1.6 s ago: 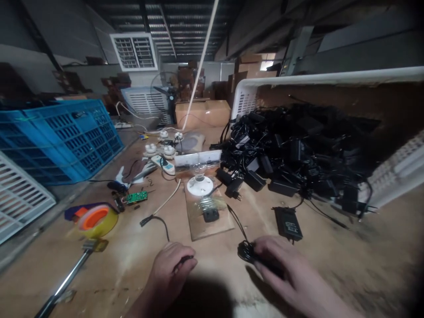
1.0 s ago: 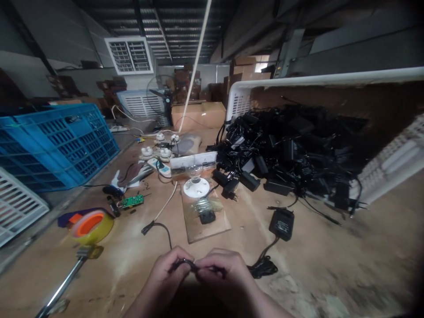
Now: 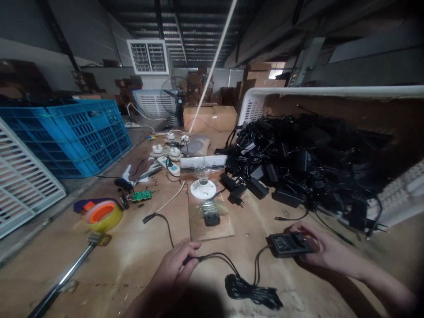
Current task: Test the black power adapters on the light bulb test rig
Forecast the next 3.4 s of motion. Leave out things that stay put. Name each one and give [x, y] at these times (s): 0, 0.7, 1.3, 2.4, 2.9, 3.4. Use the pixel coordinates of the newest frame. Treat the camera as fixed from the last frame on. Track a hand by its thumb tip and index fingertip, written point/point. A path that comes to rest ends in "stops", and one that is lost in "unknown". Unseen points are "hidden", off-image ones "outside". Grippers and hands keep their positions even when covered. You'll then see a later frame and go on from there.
black power adapter with label: [289, 244] [219, 223] [219, 222] [220, 223] [305, 259] [305, 259]
left hand: [193, 259]/[195, 262] [191, 259]/[191, 272] [191, 260]/[185, 279] [190, 261]/[184, 280] unknown
right hand: [301, 257]/[288, 235] [214, 225]/[220, 210] [213, 226]/[219, 210] [212, 227]/[217, 211] [291, 178]/[289, 178] [262, 231]/[258, 230]

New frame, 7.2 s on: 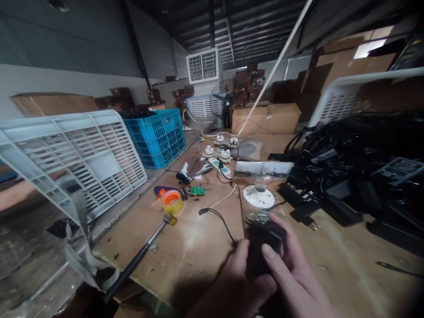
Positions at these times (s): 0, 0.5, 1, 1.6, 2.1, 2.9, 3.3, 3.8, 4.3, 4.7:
black power adapter with yellow circuit board: [264, 246] [218, 241] [181, 229] [179, 223] [179, 222] [168, 226] [163, 225] [160, 226] [160, 229] [162, 227]
hammer with metal shaft: [142, 252] [142, 252] [130, 253] [141, 231] [78, 214] [134, 224] [128, 231] [95, 229] [95, 231] outside
black test lead cable: [224, 222] [205, 220] stops
left hand: [276, 285]/[266, 248] [172, 256]/[171, 249] [129, 254]/[137, 264] [145, 236]/[149, 231] [107, 231]/[112, 217] [130, 229]/[137, 228] [122, 233]/[127, 239] [104, 232]/[107, 242] [102, 232]/[103, 243] [38, 231]/[82, 230]
right hand: [273, 248]/[273, 216] [222, 239]/[207, 224] [177, 237]/[175, 222] [176, 230]/[173, 223] [176, 231]/[172, 221] [169, 232]/[164, 222] [163, 232]/[158, 224] stops

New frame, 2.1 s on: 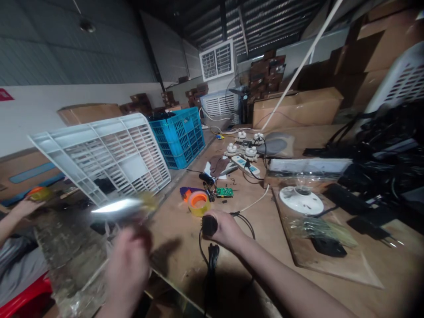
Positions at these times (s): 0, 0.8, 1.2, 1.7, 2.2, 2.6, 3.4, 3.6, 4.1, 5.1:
black power adapter with yellow circuit board: [209, 225] [199, 229] [193, 229] [191, 230] [191, 233] [192, 230] [224, 262] [237, 259] [289, 248] [335, 306]
hammer with metal shaft: [119, 216] [168, 228] [163, 234] [133, 230] [132, 232] [52, 220] [158, 245] stops
left hand: [145, 235]/[147, 220] [166, 233]/[171, 231] [158, 237]/[162, 242] [143, 235]/[144, 244] [139, 234]/[140, 245] [87, 233]/[123, 232] unknown
right hand: [207, 235]/[203, 224] [200, 236]/[194, 225] [195, 236]/[188, 227] [194, 238]/[187, 230] [194, 238]/[188, 231] [193, 238]/[187, 229] [235, 252]/[212, 246] [319, 278]/[289, 252] outside outside

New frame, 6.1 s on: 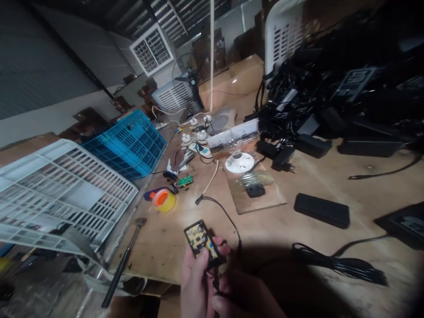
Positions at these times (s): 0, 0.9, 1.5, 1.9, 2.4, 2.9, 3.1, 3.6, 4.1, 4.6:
black power adapter with yellow circuit board: [203, 245] [209, 228] [214, 232] [219, 234] [235, 228] [244, 219] [244, 217] [243, 212] [249, 211] [259, 220]
black adapter cover: [322, 210] [322, 210] [322, 210] [322, 210] [304, 232] [298, 227] [293, 225] [266, 220] [282, 217] [260, 219]
left hand: [207, 245]/[208, 236] [216, 243]/[217, 221] [217, 242]/[222, 226] [239, 252]/[237, 232] [248, 249]/[249, 242] [256, 233]/[244, 220] [255, 230]/[239, 216] [269, 230]/[245, 208] [257, 223]/[245, 206] [264, 244]/[250, 208]
right hand: [214, 294]/[215, 301] [229, 260]/[227, 255] [230, 249]/[231, 260] [254, 253]/[254, 244] [322, 212]/[278, 203] [326, 231]/[283, 202] [312, 236]/[282, 199] [274, 222]/[266, 194] [280, 218]/[271, 187] [258, 219]/[255, 193]

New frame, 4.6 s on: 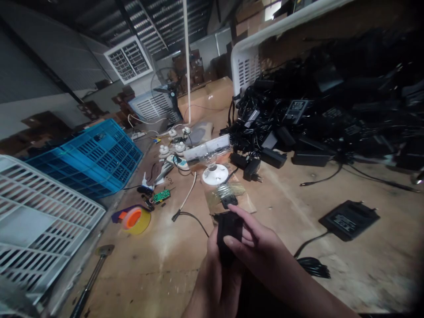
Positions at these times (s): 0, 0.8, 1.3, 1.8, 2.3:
black power adapter with yellow circuit board: [229, 237] [248, 233] [270, 192] [300, 188] [300, 188]
black adapter cover: [231, 235] [247, 231] [271, 192] [303, 188] [303, 188]
left hand: [236, 260]/[222, 224] [250, 254]/[232, 219] [253, 226]/[246, 194] [209, 278]/[225, 273] [223, 249]/[228, 253]
right hand: [229, 235]/[228, 206] [247, 186]/[238, 206] [275, 161]/[263, 174] [265, 287]/[257, 276] [254, 268]/[246, 278]

